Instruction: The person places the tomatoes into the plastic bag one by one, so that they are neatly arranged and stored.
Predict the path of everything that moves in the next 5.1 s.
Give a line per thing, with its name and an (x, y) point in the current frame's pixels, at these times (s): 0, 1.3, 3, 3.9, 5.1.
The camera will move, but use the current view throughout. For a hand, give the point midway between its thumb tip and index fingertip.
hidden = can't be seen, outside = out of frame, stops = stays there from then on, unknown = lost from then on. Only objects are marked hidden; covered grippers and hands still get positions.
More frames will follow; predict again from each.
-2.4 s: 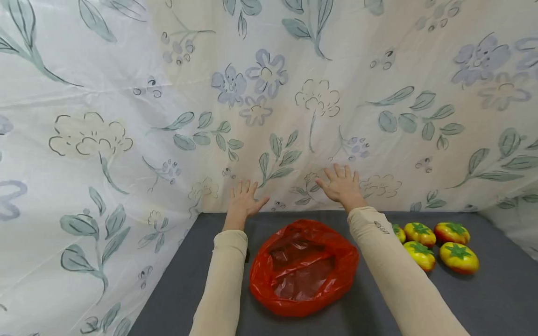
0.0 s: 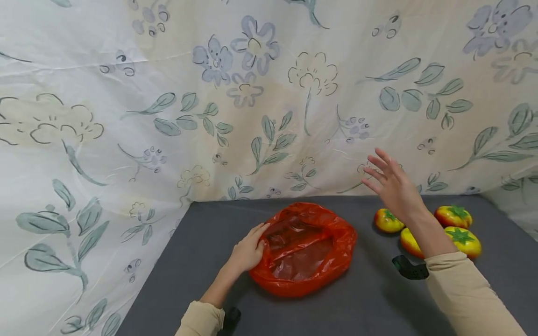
right hand: (383, 153) (466, 168) unknown

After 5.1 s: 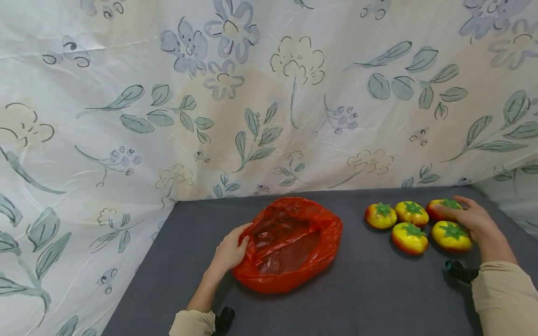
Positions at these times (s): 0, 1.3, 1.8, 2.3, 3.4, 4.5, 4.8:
red and yellow tomato: (445, 210) (441, 187) (429, 182) (405, 180) (370, 189) (348, 196) (341, 197)
left hand: (251, 231) (252, 232) (253, 233) (253, 233) (254, 234) (263, 234) (265, 233)
right hand: (455, 202) (452, 180) (440, 176) (414, 171) (381, 177) (361, 185) (354, 185)

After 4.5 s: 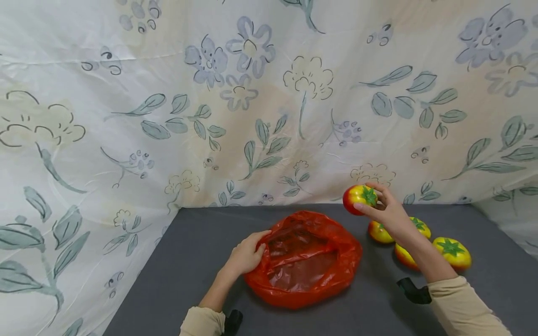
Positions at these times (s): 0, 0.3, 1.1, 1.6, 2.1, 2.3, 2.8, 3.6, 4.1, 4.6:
red and yellow tomato: (360, 200) (354, 200) (336, 204) (323, 210) (315, 215) (312, 218) (304, 229) (288, 246) stops
right hand: (366, 193) (360, 193) (340, 199) (327, 205) (317, 211) (314, 215) (304, 226) (286, 243) stops

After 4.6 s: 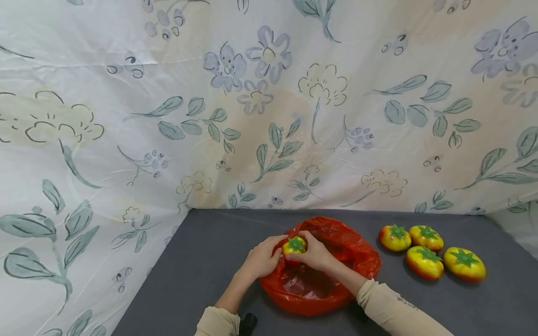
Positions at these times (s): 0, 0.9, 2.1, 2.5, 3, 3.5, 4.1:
right hand: (293, 246) (292, 245) (291, 244) (296, 244) (312, 231) (340, 218) (367, 211)

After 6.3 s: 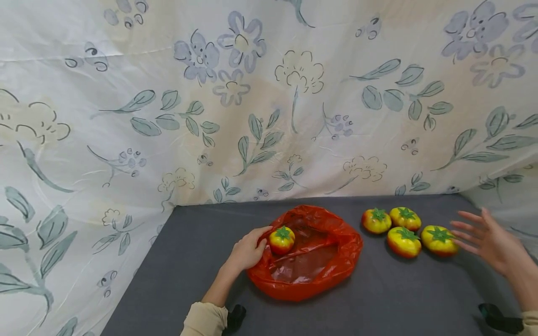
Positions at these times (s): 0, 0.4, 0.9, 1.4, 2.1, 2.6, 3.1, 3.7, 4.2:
mostly yellow tomato: (440, 241) (440, 241) (440, 241) (440, 241) (439, 244) (439, 244) (443, 241) (447, 238) (450, 229)

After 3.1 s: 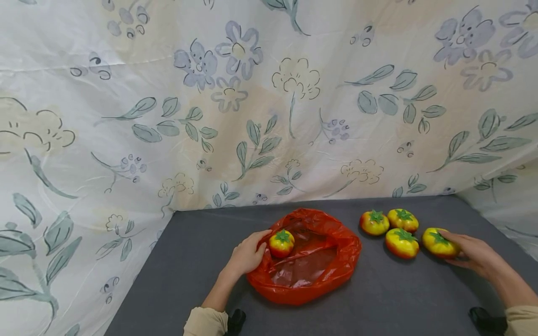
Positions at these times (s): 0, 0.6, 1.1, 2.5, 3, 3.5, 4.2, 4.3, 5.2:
mostly yellow tomato: (439, 239) (443, 235) (445, 226) (402, 210) (384, 210) (362, 213) (343, 220) (339, 221) (310, 241)

